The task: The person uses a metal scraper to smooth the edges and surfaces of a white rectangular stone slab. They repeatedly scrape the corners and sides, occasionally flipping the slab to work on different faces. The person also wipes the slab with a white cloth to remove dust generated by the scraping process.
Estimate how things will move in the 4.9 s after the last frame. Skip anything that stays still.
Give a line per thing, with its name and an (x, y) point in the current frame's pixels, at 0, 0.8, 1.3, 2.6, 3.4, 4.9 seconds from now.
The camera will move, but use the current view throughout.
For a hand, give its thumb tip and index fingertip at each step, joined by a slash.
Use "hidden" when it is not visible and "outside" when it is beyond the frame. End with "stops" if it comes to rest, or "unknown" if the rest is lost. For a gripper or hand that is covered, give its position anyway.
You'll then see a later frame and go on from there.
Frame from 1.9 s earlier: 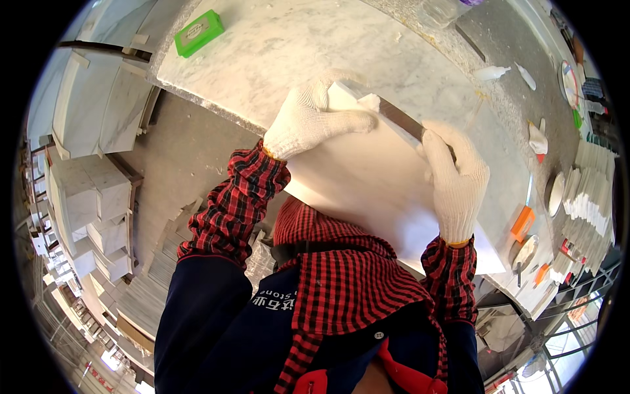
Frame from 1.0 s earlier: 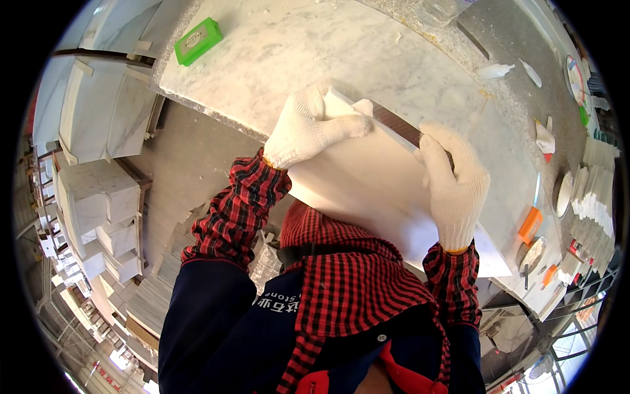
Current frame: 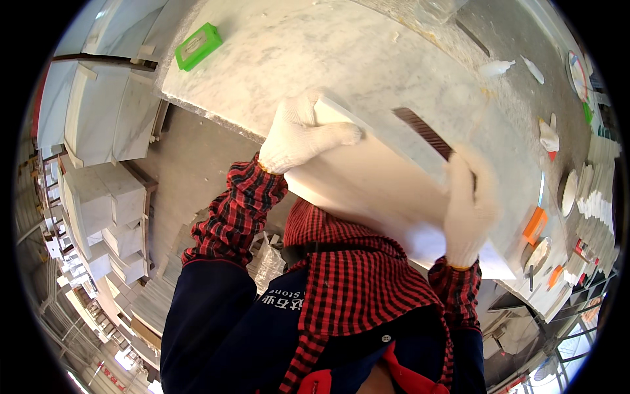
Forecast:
white rectangular stone slab: (382, 189) (392, 197) (407, 204) (408, 205) (387, 185) (378, 183)
flat metal scraper: (427, 135) (501, 200) (533, 208) hidden (420, 121) (394, 118)
left hand: (353, 136)/(345, 118) (343, 121)/(337, 106) (325, 105)/(321, 93) (316, 107)/(316, 106) (328, 101)/(331, 94) (289, 102)/(293, 81)
right hand: (460, 163)/(458, 151) (515, 217)/(514, 211) (545, 226)/(540, 220) (534, 262)/(536, 257) (450, 136)/(441, 122) (423, 132)/(419, 118)

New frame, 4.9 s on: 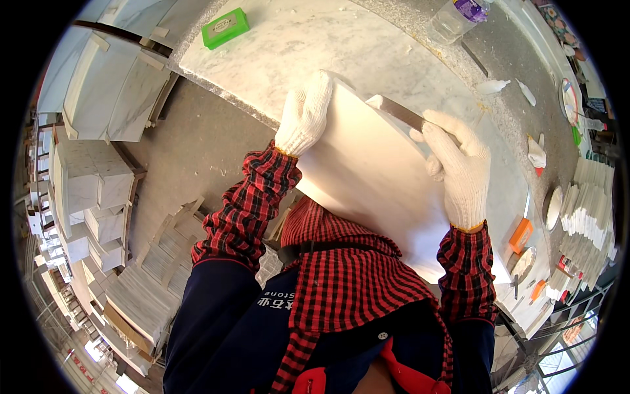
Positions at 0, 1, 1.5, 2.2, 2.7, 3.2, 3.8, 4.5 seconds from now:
white rectangular stone slab: (379, 179) (378, 176) (377, 172) (398, 191) (411, 212) (407, 193) (394, 186) (389, 188)
flat metal scraper: (406, 114) (396, 105) (396, 104) (521, 174) (523, 280) hidden hidden hidden
small white squeeze bottle: (490, 87) (490, 87) (490, 87) (490, 87) (490, 87) (490, 87) (490, 88) (419, 131)
left hand: (303, 95)/(312, 74) (319, 97)/(321, 81) (307, 69)/(332, 82) (311, 67)/(329, 78) (304, 64)/(322, 72) (306, 65)/(325, 81) (310, 69)/(320, 86) (313, 68)/(322, 78)
right hand: (431, 127)/(426, 118) (422, 115)/(417, 106) (423, 115)/(417, 107) (526, 192)/(523, 180) (524, 290)/(523, 286) (542, 231)/(544, 232) (486, 92)/(487, 81) (442, 131)/(429, 134)

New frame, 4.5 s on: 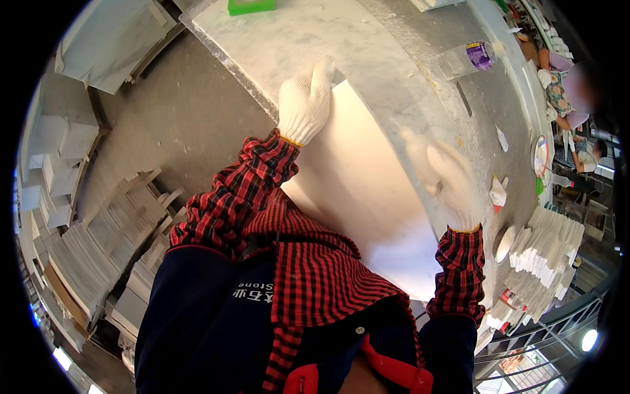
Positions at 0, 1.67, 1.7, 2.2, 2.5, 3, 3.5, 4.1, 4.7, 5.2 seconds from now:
small white squeeze bottle: (415, 144) (405, 138) (404, 138) (401, 135) (400, 133) (401, 131) (398, 126) (394, 124) (392, 118) (393, 117)
left hand: (328, 63)/(329, 76) (332, 66)/(335, 79) (332, 66)/(335, 79) (337, 66)/(333, 83) (337, 67)/(334, 83) (336, 67)/(335, 83) (336, 68)/(337, 81) (333, 66)/(340, 77) (335, 67)/(339, 79) (334, 67)/(341, 75)
right hand: (429, 150)/(414, 151) (428, 143)/(420, 152) (428, 142)/(420, 152) (429, 137)/(423, 153) (428, 138)/(422, 149) (428, 149)/(426, 148) (425, 142)/(422, 138) (425, 138)/(422, 142) (424, 141)/(423, 133) (421, 138)/(423, 131)

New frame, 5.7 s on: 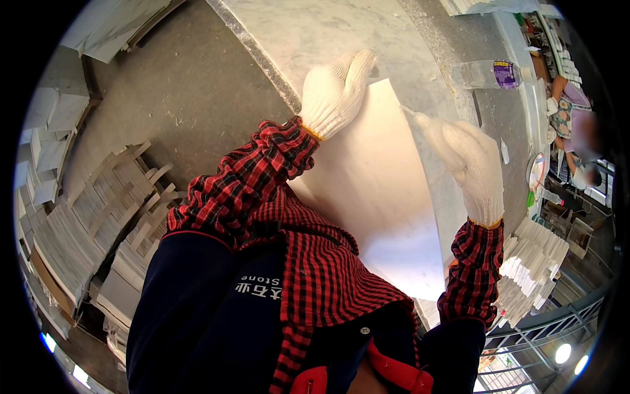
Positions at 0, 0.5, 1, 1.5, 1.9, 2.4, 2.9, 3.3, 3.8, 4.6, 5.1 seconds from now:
white rectangular stone slab: (374, 189) (374, 189) (376, 188) (374, 186) (370, 192) (373, 210) (362, 213) (367, 216) (374, 196) (371, 190) (369, 188)
flat metal scraper: hidden hidden hidden hidden hidden (447, 300) (442, 302) (443, 309) (446, 278) (436, 140) (431, 139)
small white squeeze bottle: (425, 122) (424, 118) (485, 151) (492, 136) stops
left hand: (367, 60)/(369, 69) (368, 60)/(369, 70) (366, 58)/(364, 67) (371, 60)/(357, 78) (353, 51)/(340, 80) (341, 39)/(350, 52) (335, 31)/(331, 31) (346, 34)/(347, 47) (357, 45)/(357, 59) (369, 49)/(354, 77) (366, 49)/(351, 78)
right hand: (445, 143)/(446, 140) (441, 146)/(443, 129) (480, 149)/(467, 144) (485, 132)/(488, 129) (479, 138)/(489, 139) (473, 281)/(480, 283) (439, 301)/(438, 298) (440, 299)/(441, 295) (458, 295)/(460, 287) (451, 158)/(442, 144) (444, 158)/(437, 145)

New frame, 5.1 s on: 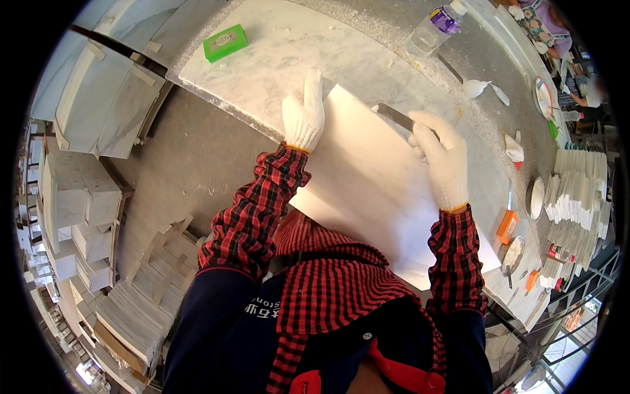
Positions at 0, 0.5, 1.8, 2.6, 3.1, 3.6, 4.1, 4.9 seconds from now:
white rectangular stone slab: (374, 185) (373, 185) (397, 212) (393, 211) (383, 189) (373, 185) stops
flat metal scraper: (399, 117) (398, 118) (533, 230) (508, 270) (492, 164) (400, 117) (393, 114) (392, 113)
left hand: (313, 73)/(319, 101) (313, 74)/(321, 97) (300, 73)/(316, 82) (301, 71)/(315, 84) (313, 71)/(314, 95) (316, 74)/(321, 91) stops
right hand: (421, 127)/(412, 119) (420, 129)/(412, 121) (532, 243)/(532, 238) (513, 266)/(512, 261) (498, 177)/(491, 167) (422, 124)/(412, 119) (414, 121)/(406, 114) (415, 123)/(406, 116)

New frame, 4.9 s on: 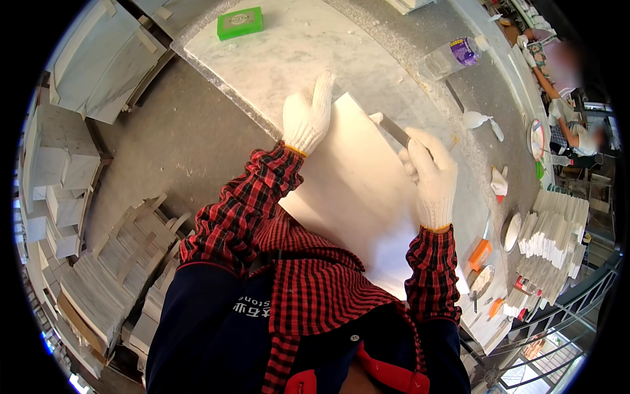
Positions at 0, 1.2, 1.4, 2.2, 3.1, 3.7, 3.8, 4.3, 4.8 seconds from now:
white rectangular stone slab: (358, 193) (357, 193) (356, 193) (356, 194) (356, 194) (359, 199) (364, 201) (373, 216) (365, 197)
flat metal scraper: (396, 131) (389, 121) (390, 122) (395, 130) (394, 129) (450, 151) (472, 183) (479, 293) (436, 168)
left hand: (328, 76)/(327, 95) (328, 77)/(330, 89) (329, 76)/(329, 90) (330, 76)/(330, 91) (330, 75)/(330, 89) (330, 75)/(320, 97) (328, 83)/(313, 95) (330, 72)/(316, 85) (329, 76)/(329, 91)
right hand: (416, 145)/(408, 135) (409, 133)/(401, 125) (410, 135)/(403, 126) (415, 144)/(409, 135) (415, 143)/(408, 134) (461, 169)/(454, 158) (479, 198)/(473, 186) (480, 299)/(481, 297) (454, 183)/(451, 175)

